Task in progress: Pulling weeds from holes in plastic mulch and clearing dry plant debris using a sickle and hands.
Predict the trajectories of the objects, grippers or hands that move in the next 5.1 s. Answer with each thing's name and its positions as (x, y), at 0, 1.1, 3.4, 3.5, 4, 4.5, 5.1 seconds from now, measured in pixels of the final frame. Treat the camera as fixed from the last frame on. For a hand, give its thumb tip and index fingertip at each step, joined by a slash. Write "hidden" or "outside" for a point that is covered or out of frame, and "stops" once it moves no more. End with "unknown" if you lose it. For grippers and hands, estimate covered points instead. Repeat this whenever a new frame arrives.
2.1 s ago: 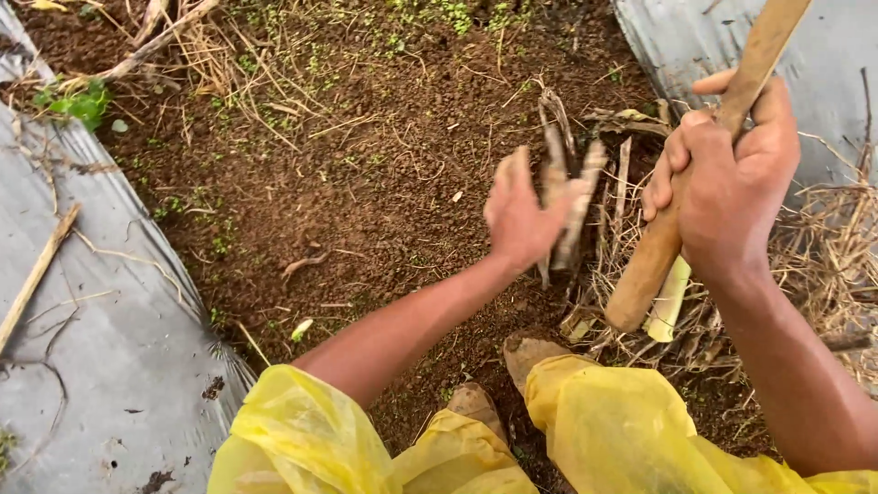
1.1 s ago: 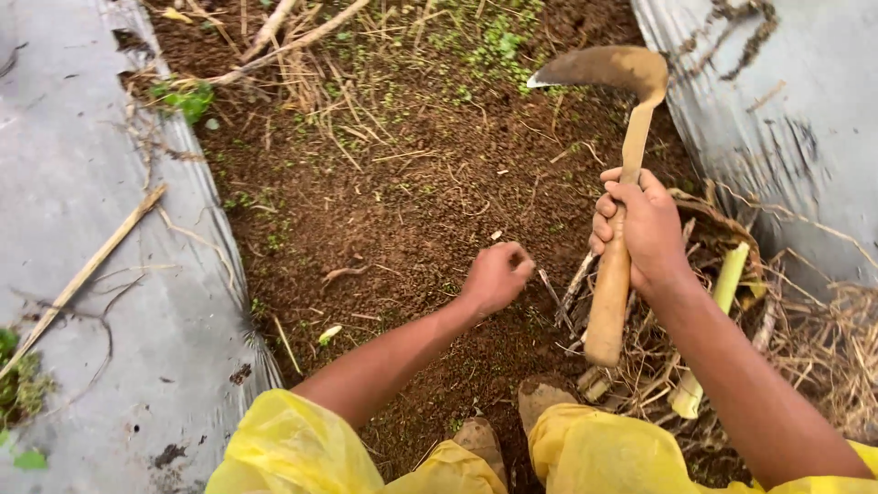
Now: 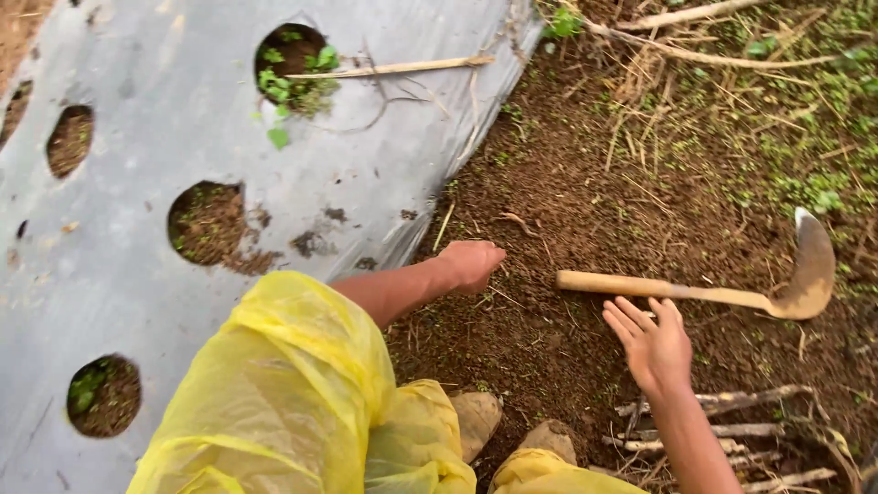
sickle with wooden handle: (693, 292) (693, 292) (693, 292) (693, 292) (697, 285) (723, 292) (722, 295)
clump of leafy green weeds: (299, 93) (299, 93) (299, 93) (299, 93) (299, 93) (299, 93) (327, 92)

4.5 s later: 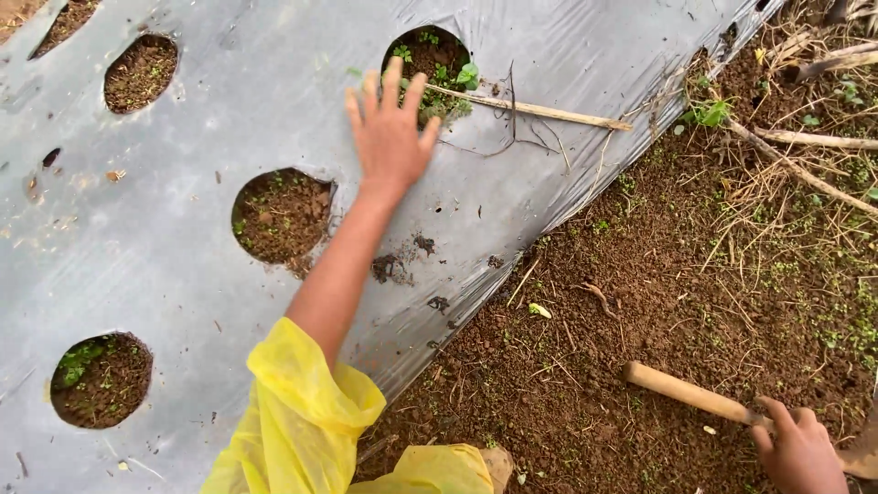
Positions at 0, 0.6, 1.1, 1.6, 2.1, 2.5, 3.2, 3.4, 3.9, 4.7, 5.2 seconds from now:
flat pale dry stalk: (524, 108) (524, 108) (524, 108) (526, 120) (525, 125) (544, 156) (544, 156) (544, 156) (544, 156) (586, 162) (599, 243)
clump of leafy green weeds: (436, 104) (429, 109) (437, 105) (415, 97) (424, 106) (447, 123) (440, 118) (444, 115) (428, 106) (497, 176) (540, 333)
left hand: (437, 118)/(424, 74) (374, 101)/(390, 99) (430, 71)/(424, 85) (395, 71)/(385, 86) (410, 82)/(402, 95) (453, 135)/(445, 149) (451, 118)/(443, 102) (450, 110)/(455, 88) (424, 75)/(427, 74) (502, 200)/(513, 161) (536, 350)/(564, 316)

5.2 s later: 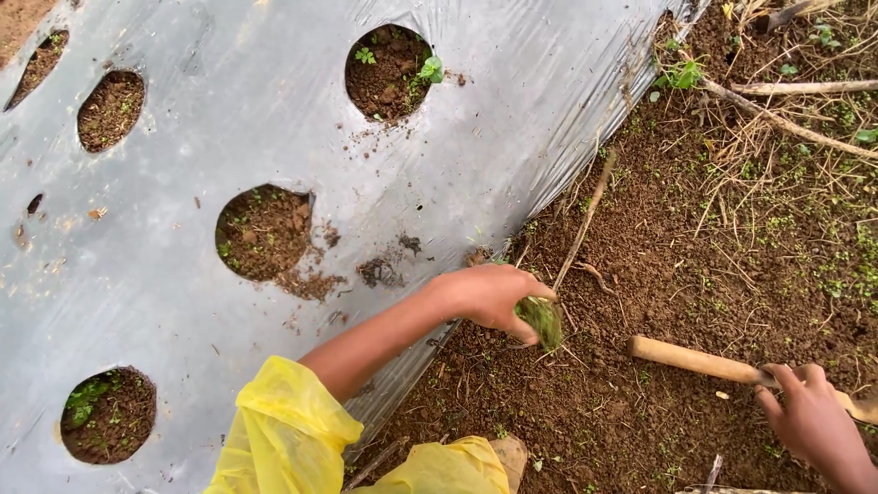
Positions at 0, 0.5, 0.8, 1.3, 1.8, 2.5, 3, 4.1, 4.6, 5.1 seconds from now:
small broad-leaved weed: (431, 70) (431, 70) (431, 70) (398, 78) (411, 93) (409, 80) (538, 294) stops
tiny green weed sprig: (365, 55) (365, 55) (365, 55) (365, 55) (365, 55) (365, 55) (365, 55) (374, 51) (407, 106) (397, 92)
left hand: (534, 338)/(559, 300) (469, 182)/(480, 171) (443, 82)/(416, 50) (400, 78)/(407, 78) (419, 101)/(404, 73) (420, 100)/(423, 92) (497, 270)/(511, 252) (361, 49)/(365, 57) (408, 115)/(417, 85) (409, 93)/(415, 87)

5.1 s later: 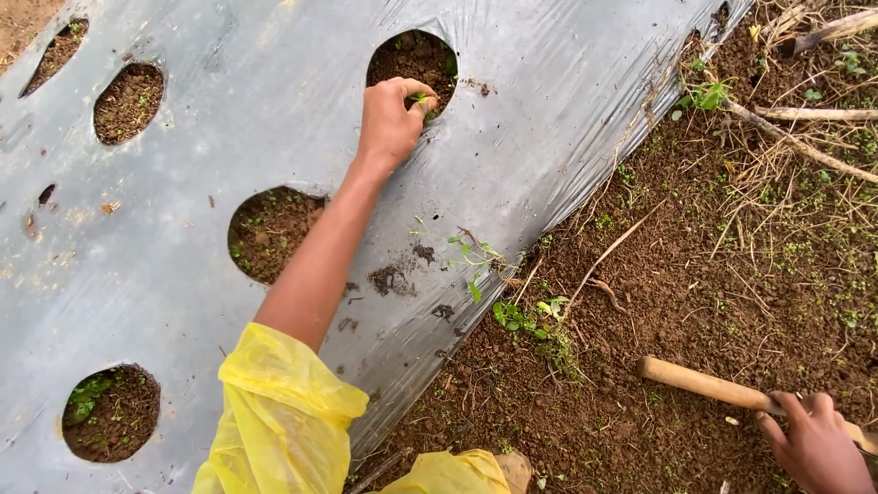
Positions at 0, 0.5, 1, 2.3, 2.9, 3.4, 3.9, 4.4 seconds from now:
sickle with wooden handle: (777, 405) (770, 403) (779, 429) (696, 330) (721, 341) (714, 414) outside outside
clump of leafy green weeds: (536, 332) (536, 332) (552, 334) (558, 341) (561, 347) (586, 330) (670, 358) outside
left hand: (432, 102)/(438, 96) (535, 244)/(539, 244) (547, 313)/(547, 315) (545, 281)/(550, 293) (581, 303)/(582, 285) (574, 343)/(592, 304) (663, 366)/(689, 329) (787, 464)/(808, 445)
right hand: (758, 422)/(775, 396) (750, 418)/(762, 396) (759, 410)/(761, 420) (679, 335)/(669, 334) (709, 337)/(702, 350) (707, 416)/(702, 434) outside outside

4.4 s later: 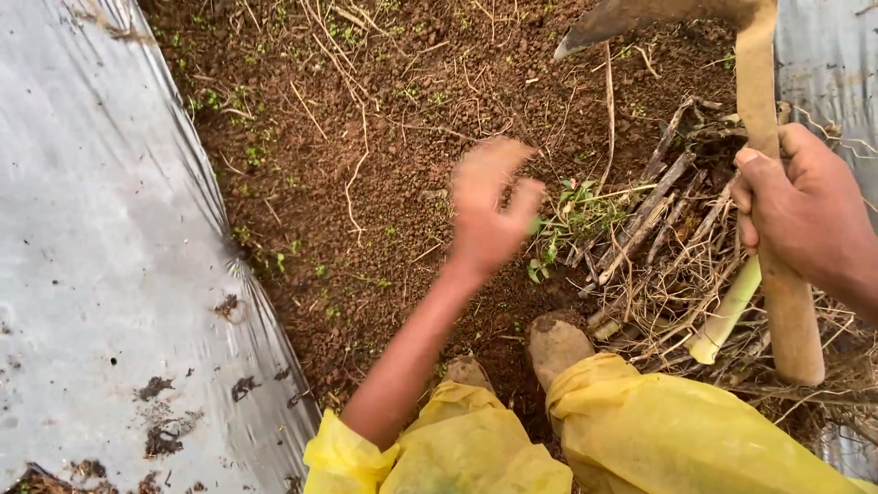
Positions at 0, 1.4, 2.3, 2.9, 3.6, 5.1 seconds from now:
sickle with wooden handle: (763, 151) (635, 159) outside outside outside outside
clump of leafy green weeds: (569, 222) (607, 242) (579, 246) stops
left hand: (531, 183)/(528, 149) (606, 252)/(606, 208) (394, 195)/(402, 199) (260, 157)/(267, 160) outside outside
right hand: (742, 153)/(740, 172) (616, 166)/(619, 172) outside outside outside outside

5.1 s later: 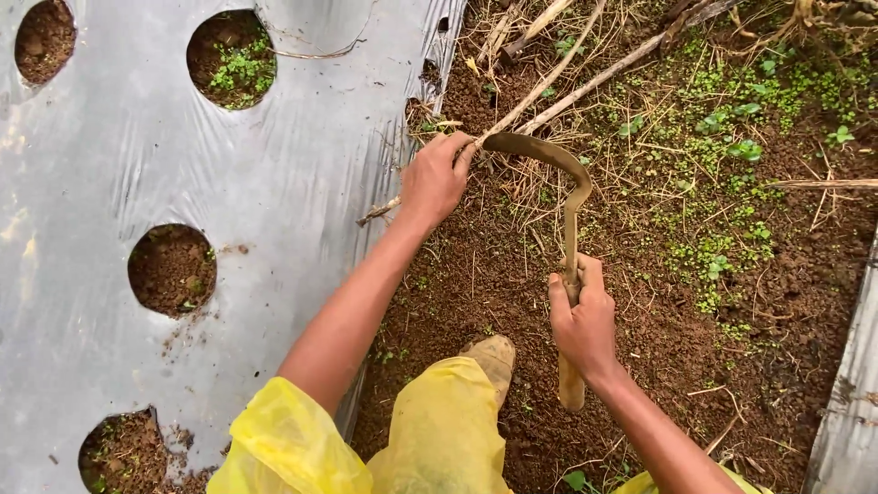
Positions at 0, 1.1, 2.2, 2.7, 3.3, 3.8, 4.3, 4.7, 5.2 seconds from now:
sickle with wooden handle: (571, 268) (552, 295) (648, 265) (651, 270) (614, 286) (581, 321) (684, 287) (706, 292) (672, 283)
long curved dry stick: (494, 130) (464, 127) (469, 151) (496, 170) (506, 173) (472, 191) (536, 214) (533, 212) (491, 266)
short cut stick piece: hidden (389, 208) (522, 249) (522, 249) (522, 249) (522, 249) (522, 249) (522, 249) (503, 262)
left hand: (470, 149)/(472, 150) (457, 159)/(461, 166) (464, 151)/(470, 150) (539, 165)/(542, 161) (508, 184)/(507, 181) (505, 181)/(504, 189) (567, 226)/(575, 212) (550, 227)/(556, 226) (501, 278)/(512, 267)
right hand: (555, 283)/(556, 269) (541, 305)/(535, 295) (627, 272)/(627, 254) (626, 282)/(627, 265) (596, 303)/(593, 288) (572, 327)/(566, 316) (661, 289)/(658, 276) (686, 288)/(684, 275) (653, 280)/(653, 268)

